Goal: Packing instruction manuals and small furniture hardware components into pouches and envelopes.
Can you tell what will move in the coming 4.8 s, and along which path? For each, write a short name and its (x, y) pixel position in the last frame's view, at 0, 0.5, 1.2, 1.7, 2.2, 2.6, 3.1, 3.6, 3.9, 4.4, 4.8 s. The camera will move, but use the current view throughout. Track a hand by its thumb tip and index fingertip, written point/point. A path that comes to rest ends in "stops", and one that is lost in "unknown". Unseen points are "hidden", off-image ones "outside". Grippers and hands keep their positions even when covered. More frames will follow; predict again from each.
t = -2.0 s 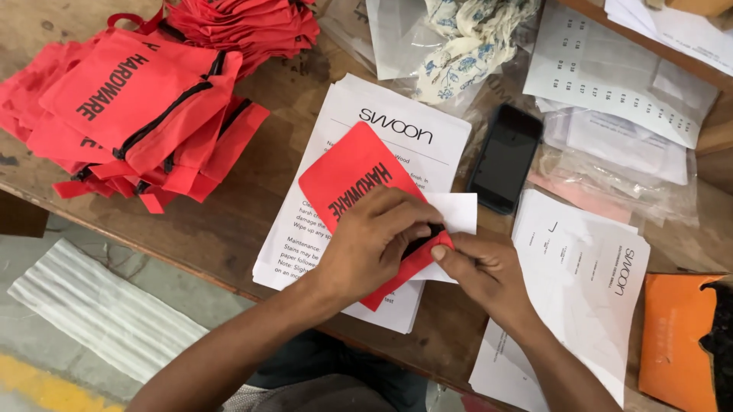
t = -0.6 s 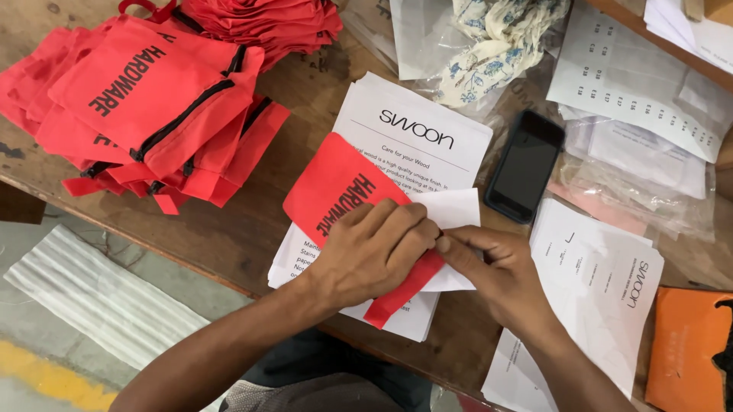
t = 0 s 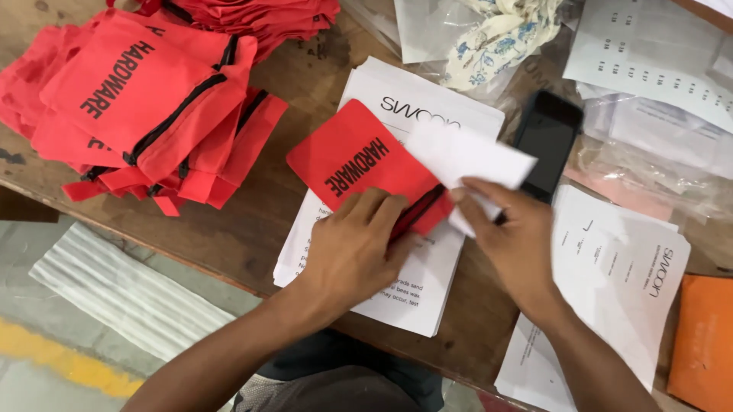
red HARDWARE zip pouch: (364, 169) (356, 172) (339, 177) (343, 156) (375, 164) (374, 184) (387, 195) (404, 201) (405, 221) (406, 224) (417, 220)
folded white paper: (470, 169) (465, 243) (441, 260) (431, 263) (445, 259) (446, 252) (449, 263) (449, 255) (446, 260) hidden hidden
left hand: (409, 236)/(398, 208) (403, 215)/(403, 204) (422, 188)/(421, 179) (400, 226)/(420, 195) (400, 242)/(417, 215) (419, 237)/(427, 221) (435, 270)/(449, 249) (433, 266)/(447, 243) (432, 253)/(441, 228) (439, 271)/(456, 244) (443, 329)/(457, 258)
right hand: (467, 197)/(471, 180) (459, 276)/(468, 249) (432, 286)/(428, 260) (422, 290)/(418, 265) (431, 282)/(439, 247) (455, 291)/(512, 239) (442, 286)/(446, 247) (433, 273)/(437, 256) (436, 275)/(438, 250) (440, 272)/(457, 258) (463, 259)/(459, 240)

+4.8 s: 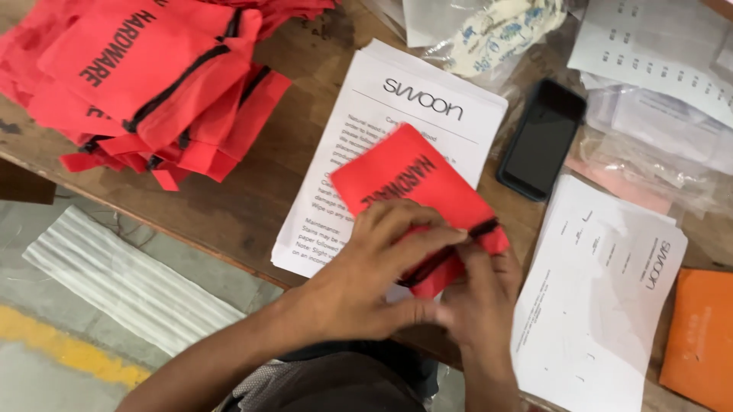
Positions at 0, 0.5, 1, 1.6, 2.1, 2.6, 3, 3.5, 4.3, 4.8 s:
red HARDWARE zip pouch: (418, 200) (384, 207) (171, 103) stops
wood care instruction sheet: (372, 132) (372, 132) (372, 132) (372, 132) (372, 132) (372, 132) (404, 190) (399, 189) (399, 191) (388, 185)
left hand: (442, 304)/(458, 233) (405, 281)/(428, 249) (374, 293)/(387, 271) (403, 330)/(418, 291) (422, 314)/(425, 287) (414, 287)/(414, 275) (423, 322)/(418, 289) (433, 328)/(418, 281) (432, 327)/(417, 280) (393, 274)/(371, 288)
right hand: (463, 241)/(459, 221) (445, 248)/(442, 196) (267, 99)/(182, 83) (423, 177)/(405, 156) (469, 255)/(460, 232) (466, 300)/(483, 261) (449, 295)/(459, 258) (439, 303)/(442, 268) (429, 300)/(437, 263) (463, 309)/(480, 288)

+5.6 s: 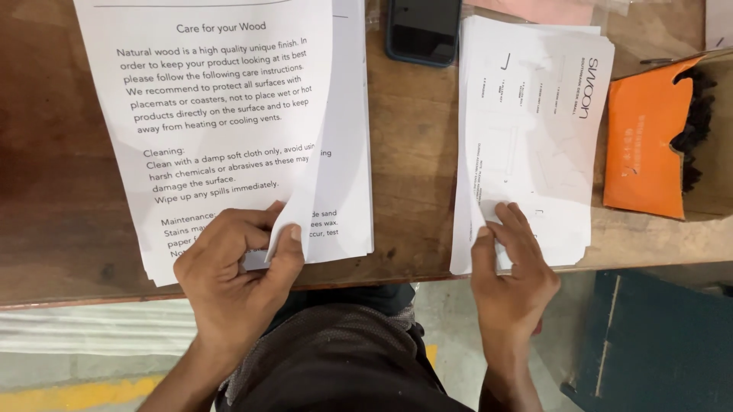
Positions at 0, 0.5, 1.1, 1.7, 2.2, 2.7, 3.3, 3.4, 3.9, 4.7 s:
wood care instruction sheet: (218, 120) (201, 122) (197, 204) (298, 230) (136, 57) (344, 53) outside outside (293, 45) (293, 95)
assembly diagram sheet: (533, 143) (577, 175) (125, 59) hidden (25, 124) outside outside outside (220, 72) (220, 138)
left hand: (295, 227)/(272, 252) (310, 259)/(302, 241) (298, 257)/(300, 247) (257, 223)/(234, 204) (328, 207)/(267, 180) (252, 224)/(41, 173) outside outside (73, 92)/outside (8, 116)/outside
right hand: (485, 234)/(493, 218) (594, 192)/(614, 173) (115, 120)/(114, 100) (408, 203)/(425, 141) (329, 236)/(351, 159) (485, 124)/(510, 86) outside outside (407, 13)/outside outside

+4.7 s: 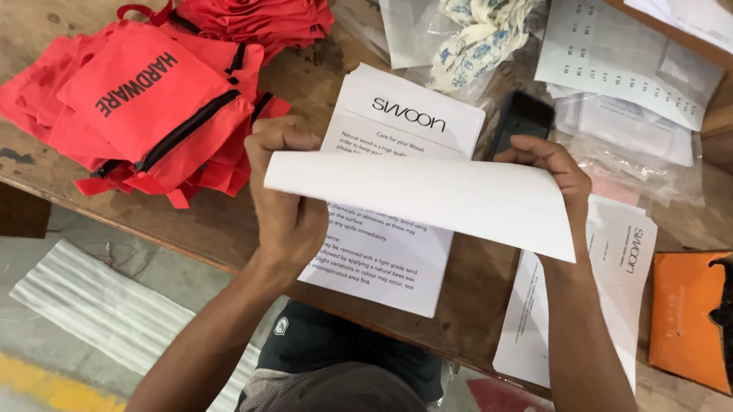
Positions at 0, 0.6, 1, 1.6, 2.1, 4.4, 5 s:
wood care instruction sheet: (429, 197) hidden hidden hidden (396, 206) (343, 190) (379, 225)
assembly diagram sheet: (429, 197) (402, 186) (403, 196) (432, 197) (357, 240) (356, 196) (376, 222)
left hand: (312, 161)/(311, 144) (308, 169)/(303, 156) (298, 164)/(284, 135) (312, 174)/(317, 160) (321, 183)/(323, 162) (333, 171)/(343, 159) (320, 188)/(316, 174)
right hand: (516, 169)/(516, 140) (501, 200)/(504, 178) (499, 217)/(512, 179) (519, 214)/(551, 174) (445, 273)/(403, 244) (361, 319)/(359, 267) (368, 320)/(367, 262)

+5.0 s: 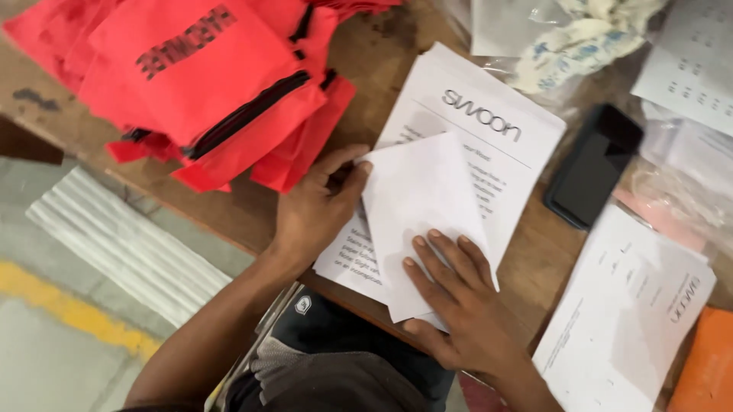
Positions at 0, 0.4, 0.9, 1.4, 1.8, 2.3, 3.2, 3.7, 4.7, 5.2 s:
wood care instruction sheet: (426, 217) (424, 216) (417, 220) (420, 214) (429, 213) (447, 229) (441, 168) (434, 162) (451, 171) (463, 163)
assembly diagram sheet: (426, 217) (424, 216) (417, 220) (420, 214) (429, 213) (447, 229) (441, 168) (434, 162) (451, 171) (463, 163)
left hand: (367, 168)/(364, 149) (365, 166)/(362, 150) (363, 163)/(365, 154) (362, 161)/(359, 151) (362, 161)/(357, 149) (382, 153)/(392, 132) (416, 265)/(428, 241) (410, 263)/(431, 233) (459, 228)/(505, 192) (495, 217)/(499, 158)
right hand: (402, 325)/(409, 260) (410, 326)/(410, 272) (409, 237)/(436, 178) (446, 190)/(466, 154) (487, 316)/(504, 296) (496, 237)/(490, 230) (492, 223)/(467, 183) (483, 220)/(456, 181) (519, 246)/(514, 217) (520, 236)/(491, 201)

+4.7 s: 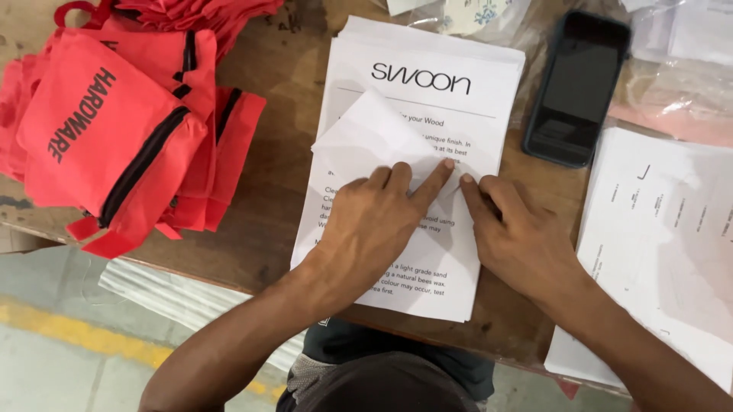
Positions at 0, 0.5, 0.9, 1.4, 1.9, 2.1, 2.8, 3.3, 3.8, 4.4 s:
wood care instruction sheet: (384, 149) (394, 137) (349, 137) (351, 187) (370, 191) (373, 204) (387, 242) (398, 233) (390, 235) (385, 240)
assembly diagram sheet: (384, 149) (394, 137) (349, 137) (351, 187) (370, 191) (373, 204) (387, 242) (398, 233) (390, 235) (385, 240)
left hand: (405, 208)/(443, 159) (443, 187)/(431, 123) (403, 185)/(380, 116) (383, 219)/(350, 149) (373, 204)/(349, 139) (366, 202)/(358, 146) (339, 219)/(356, 193) (346, 213)/(349, 197) (347, 208)/(348, 195) (349, 210)/(347, 202)
right hand: (481, 211)/(464, 182) (473, 202)/(431, 171) unknown

